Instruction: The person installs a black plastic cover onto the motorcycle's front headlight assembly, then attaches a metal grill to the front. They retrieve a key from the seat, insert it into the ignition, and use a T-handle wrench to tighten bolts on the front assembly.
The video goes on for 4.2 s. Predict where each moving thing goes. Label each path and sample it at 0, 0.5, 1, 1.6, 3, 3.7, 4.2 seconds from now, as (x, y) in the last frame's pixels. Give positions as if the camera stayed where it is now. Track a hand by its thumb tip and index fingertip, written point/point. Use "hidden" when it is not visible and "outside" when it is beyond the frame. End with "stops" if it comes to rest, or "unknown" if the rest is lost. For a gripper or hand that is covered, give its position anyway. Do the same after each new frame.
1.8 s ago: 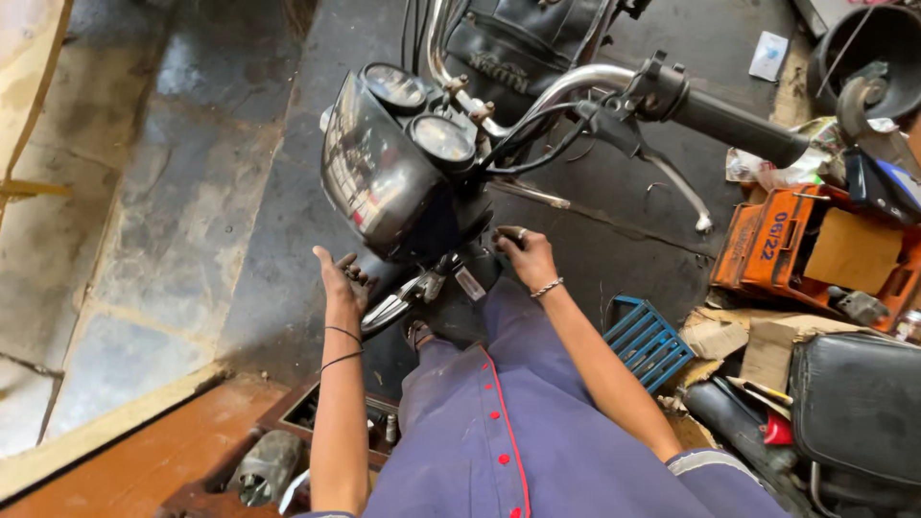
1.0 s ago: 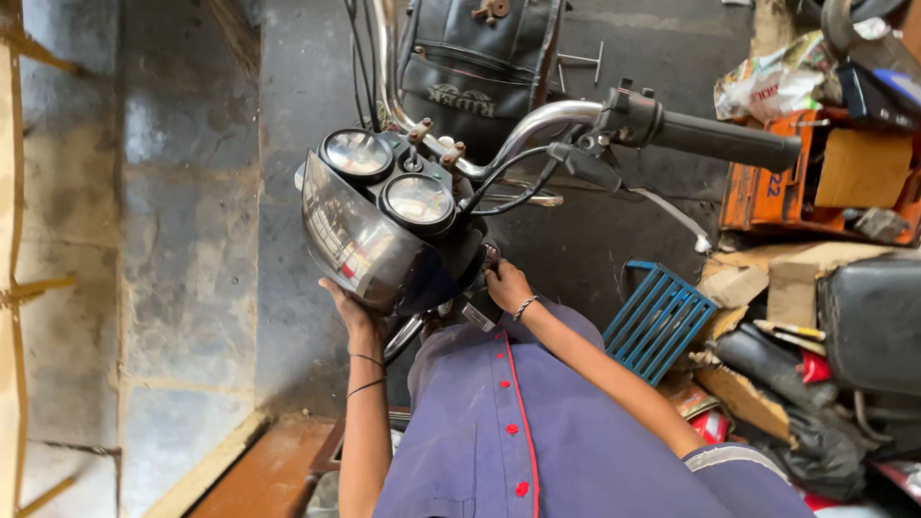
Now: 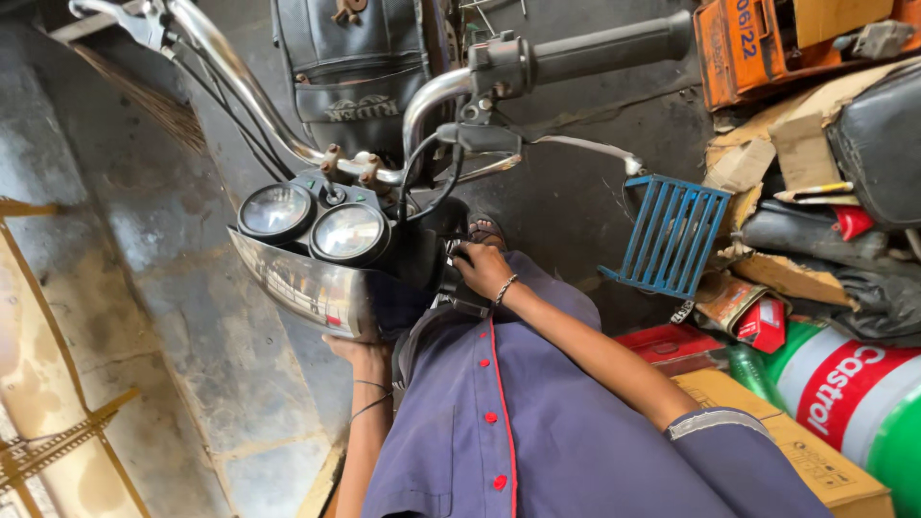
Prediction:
black plastic headlight cover with visor: (345, 295) (324, 295) (320, 299) (359, 293) (361, 301) (360, 295) (344, 258)
left hand: (323, 320)/(345, 293) (324, 322)/(349, 295) (323, 328)/(349, 299) (346, 331)/(370, 293) (416, 340)/(428, 326) (373, 337)/(412, 320) (364, 305)/(395, 307)
right hand: (455, 260)/(454, 251) (437, 255)/(436, 244) (431, 257)/(430, 245) (461, 255)/(460, 245) (466, 266)/(465, 246) (463, 247)/(459, 234) (557, 285)/(547, 272)

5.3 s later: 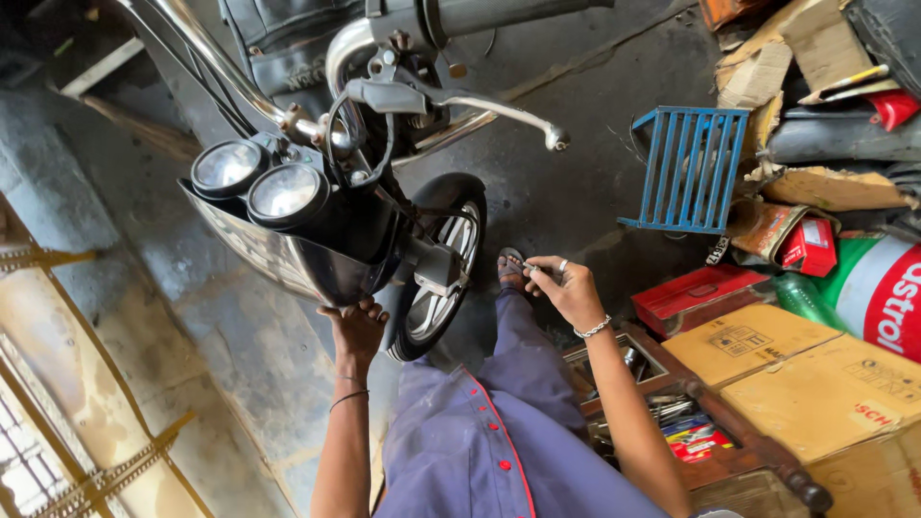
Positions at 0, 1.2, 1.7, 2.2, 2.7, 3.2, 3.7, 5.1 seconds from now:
black plastic headlight cover with visor: (305, 262) (258, 242) (228, 250) (239, 246) (243, 226) (245, 221) (244, 213) (306, 247)
black turn indicator: (436, 268) (436, 268) (458, 271) (461, 273) (453, 282) (420, 272) stops
small metal bolt: (530, 268) (435, 262) hidden hidden hidden hidden hidden hidden
left hand: (313, 301)/(361, 292) (294, 277)/(330, 281) (299, 273)/(323, 275) (289, 270)/(306, 277) (293, 262)/(304, 274) (293, 264)/(306, 275) (267, 274)/(268, 280) (366, 195)/(365, 187)
right hand: (535, 271)/(529, 262) (441, 263)/(428, 264) (385, 272)/(427, 267) (395, 265)/(431, 268) (396, 257)/(433, 262) (342, 267)/(382, 247) (374, 224)/(396, 225) (360, 221)/(381, 223)

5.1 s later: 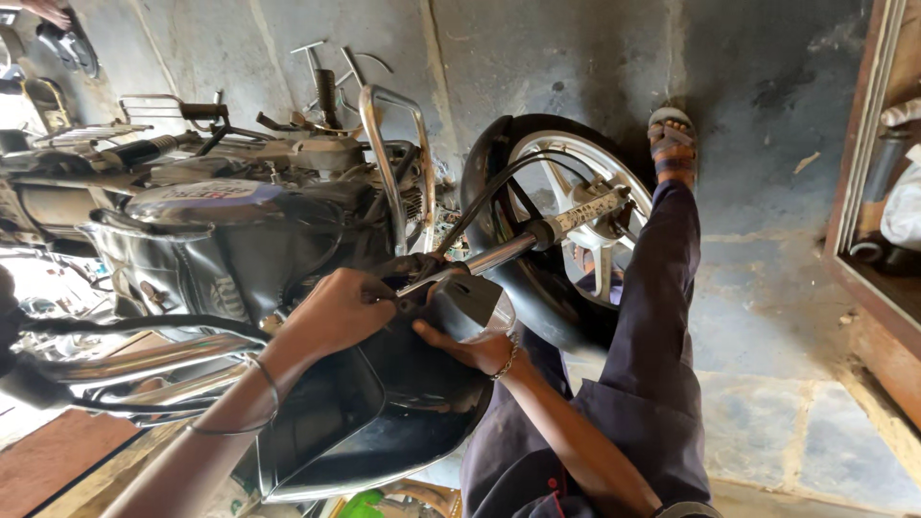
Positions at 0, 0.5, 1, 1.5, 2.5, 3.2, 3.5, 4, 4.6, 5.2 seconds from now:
black plastic headlight cover with visor: (381, 424) (381, 424) (381, 424) (381, 424) (381, 424) (388, 429) (389, 427) (391, 446) (385, 444) (375, 426)
black turn indicator: (472, 307) (460, 308) (460, 306) (459, 307) (458, 315) (502, 307) (508, 320) (513, 348) (508, 342) (501, 324)
left hand: (387, 307)/(389, 299) (379, 310)/(387, 304) (387, 314)/(387, 312) (380, 322)/(385, 307) (385, 301)/(382, 304) (456, 357)/(482, 340) (460, 349)/(486, 360) (463, 367)/(489, 389) (461, 357)/(489, 384) (439, 345)/(484, 366)
right hand: (414, 328)/(432, 301) (407, 329)/(428, 304) (407, 326)/(434, 298) (407, 326)/(432, 295) (406, 328)/(430, 291) (432, 283)/(434, 285) (426, 298)/(411, 298) (420, 312)/(390, 310) (416, 297)/(403, 302) (422, 322)/(419, 301)

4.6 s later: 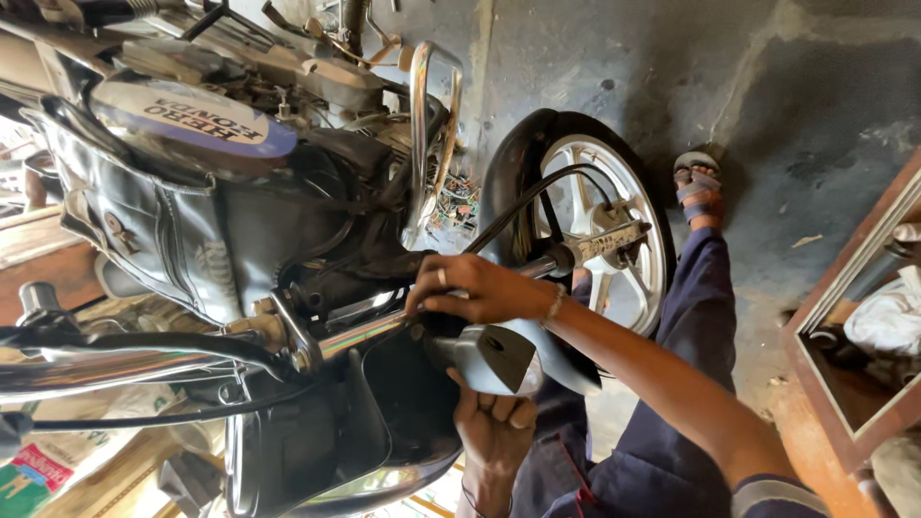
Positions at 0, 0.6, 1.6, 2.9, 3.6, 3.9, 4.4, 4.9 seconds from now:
black turn indicator: (497, 360) (496, 349) (507, 354) (496, 360) (502, 361) (501, 360) (506, 365) (509, 377)
left hand: (449, 369)/(473, 405) (434, 358)/(475, 393) (439, 331)/(475, 317) (433, 334)/(467, 320) (438, 336)/(487, 314) (437, 336)/(493, 312) (443, 337)/(479, 307) (469, 328)/(481, 307)
right hand: (427, 314)/(411, 314) (424, 335)/(423, 307) (419, 317)/(414, 314) (440, 334)/(431, 329) (435, 341)/(430, 333) (432, 337)/(427, 328) (430, 333)/(439, 309) (431, 343)/(444, 322)

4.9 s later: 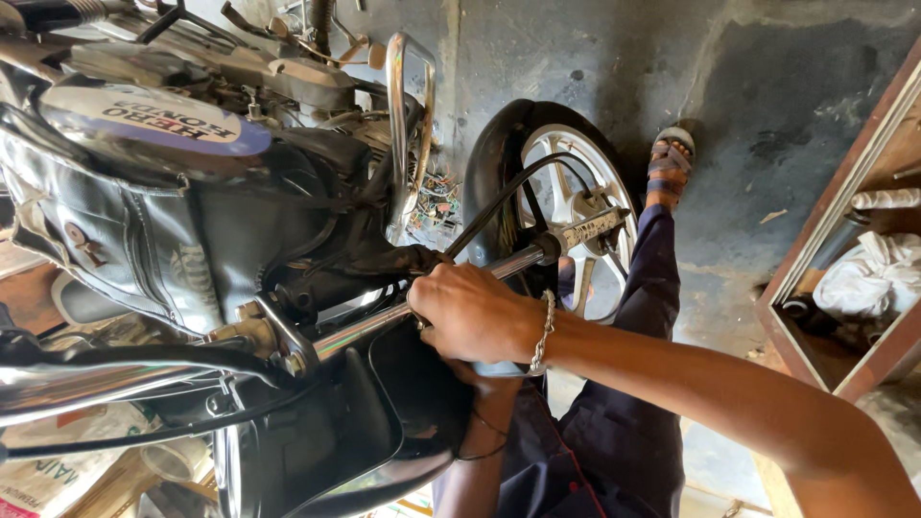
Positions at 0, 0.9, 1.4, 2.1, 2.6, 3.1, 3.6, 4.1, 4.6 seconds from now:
left hand: (460, 321)/(470, 300) (461, 306)/(474, 279) (459, 303)/(469, 282) unknown
right hand: (425, 336)/(437, 314) (428, 323)/(455, 311) (434, 319)/(457, 317) (443, 311)/(466, 297) (479, 295)/(481, 276) (475, 286)/(477, 275) (492, 287)/(494, 271) (479, 292)/(479, 274) (477, 291)/(483, 279)

